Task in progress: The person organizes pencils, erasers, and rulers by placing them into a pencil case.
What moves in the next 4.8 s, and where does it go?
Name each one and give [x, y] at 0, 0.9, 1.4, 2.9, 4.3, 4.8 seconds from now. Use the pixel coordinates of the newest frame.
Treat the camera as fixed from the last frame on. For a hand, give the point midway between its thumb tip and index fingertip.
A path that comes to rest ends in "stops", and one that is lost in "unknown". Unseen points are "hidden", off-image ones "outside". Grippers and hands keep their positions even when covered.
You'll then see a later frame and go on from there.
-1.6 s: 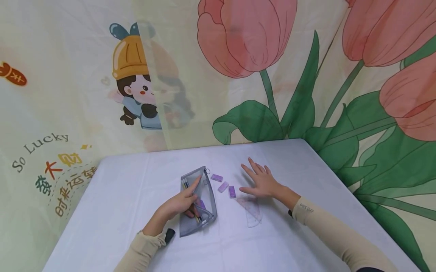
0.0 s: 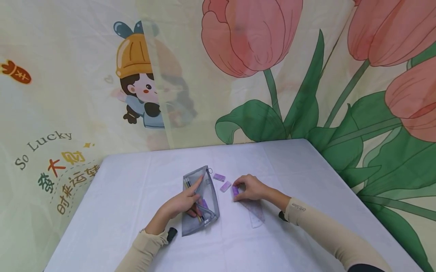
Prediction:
purple eraser: [236, 192] [222, 192] [215, 197] [208, 203] stops
right hand: [232, 194] [218, 195] [211, 200] [210, 196] [230, 179] [228, 176]

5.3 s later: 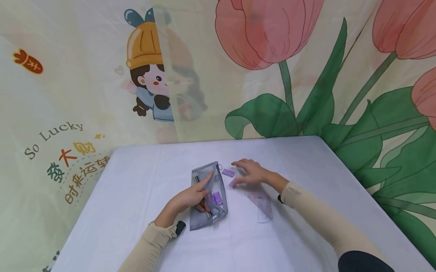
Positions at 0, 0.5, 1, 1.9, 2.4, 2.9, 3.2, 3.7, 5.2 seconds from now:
purple eraser: [228, 173] [227, 172] [230, 173] [241, 175] [228, 181] [219, 184] [216, 187] [215, 190] [213, 194]
right hand: [231, 173] [227, 175] [230, 176] [241, 178] [227, 185] [217, 188] [214, 189] [210, 191] [241, 174]

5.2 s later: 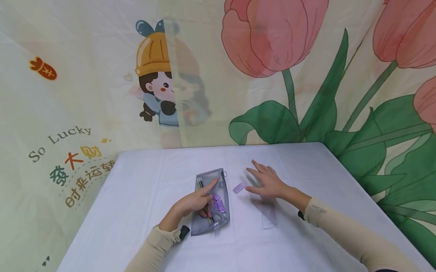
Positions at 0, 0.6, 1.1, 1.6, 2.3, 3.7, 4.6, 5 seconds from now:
light purple eraser: [239, 188] [239, 188] [239, 188] [239, 188] [238, 189] [229, 185] [219, 187] [217, 193]
right hand: [245, 179] [253, 175] [249, 177] [241, 183] [236, 191] [229, 188] [216, 190] [214, 191]

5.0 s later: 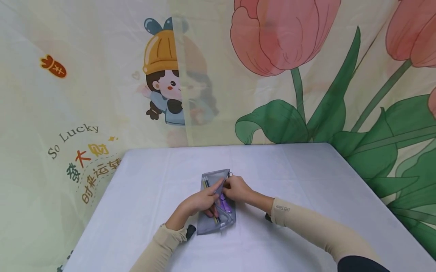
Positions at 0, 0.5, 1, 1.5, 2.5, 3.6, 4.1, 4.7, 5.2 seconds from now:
clear plastic protractor: [275, 217] [275, 217] [275, 217] [275, 217] [275, 210] [263, 210] [246, 202] [224, 202] [221, 203]
right hand: [220, 190] [229, 186] [248, 178] [265, 180] [269, 204] [260, 198] [239, 191] [226, 195] [223, 199]

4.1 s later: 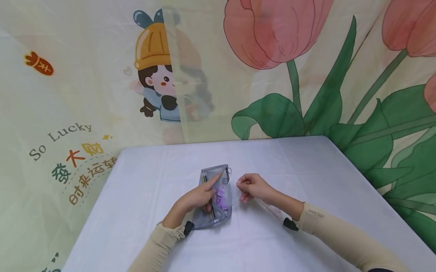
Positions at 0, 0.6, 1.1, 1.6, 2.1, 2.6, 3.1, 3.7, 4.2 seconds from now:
clear plastic protractor: [243, 198] [222, 198] [219, 200] [218, 201] hidden hidden hidden hidden hidden
clear triangle ruler: [273, 210] [273, 210] [273, 210] [273, 210] [273, 210] [273, 210] [273, 210] [266, 202] [267, 203]
right hand: [236, 187] [224, 191] [221, 195] [227, 190] [241, 192] [262, 189] [266, 194] [265, 204] [267, 206]

